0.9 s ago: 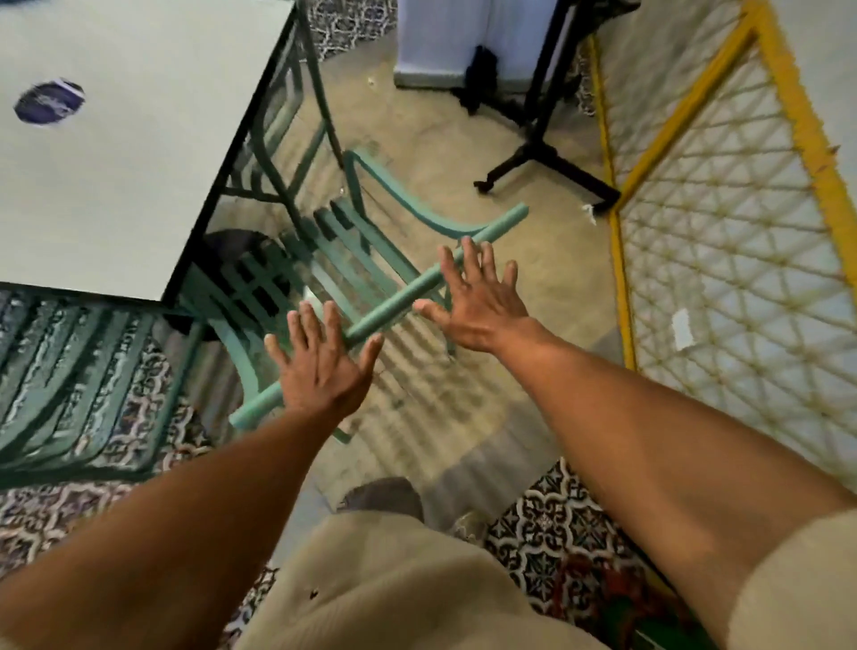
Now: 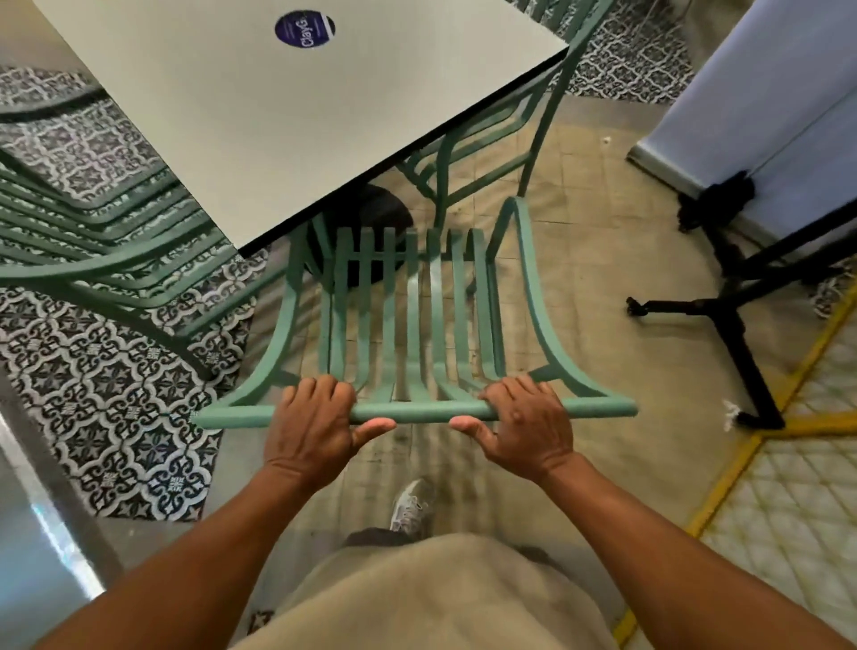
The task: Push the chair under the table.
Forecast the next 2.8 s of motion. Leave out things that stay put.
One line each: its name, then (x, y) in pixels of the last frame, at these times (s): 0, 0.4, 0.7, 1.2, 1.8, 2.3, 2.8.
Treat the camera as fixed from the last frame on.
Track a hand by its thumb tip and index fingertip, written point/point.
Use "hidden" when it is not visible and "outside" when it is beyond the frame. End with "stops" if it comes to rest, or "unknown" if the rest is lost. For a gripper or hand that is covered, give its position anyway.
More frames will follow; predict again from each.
green slatted metal armchair: (414, 335) (481, 346) (583, 366) (575, 322) (545, 298) (534, 302) (522, 303)
left hand: (393, 417)/(346, 415) (488, 428)/(436, 438) (615, 454)/(561, 477) (607, 387)/(553, 415) (581, 349)/(527, 376) (583, 351)/(536, 377) (574, 345)/(530, 369)
right hand: (460, 414)/(495, 407) (552, 408)/(575, 391) (659, 417)/(669, 389) (637, 350)/(649, 325) (612, 314)/(622, 293) (614, 312)/(621, 290) (605, 305)/(614, 287)

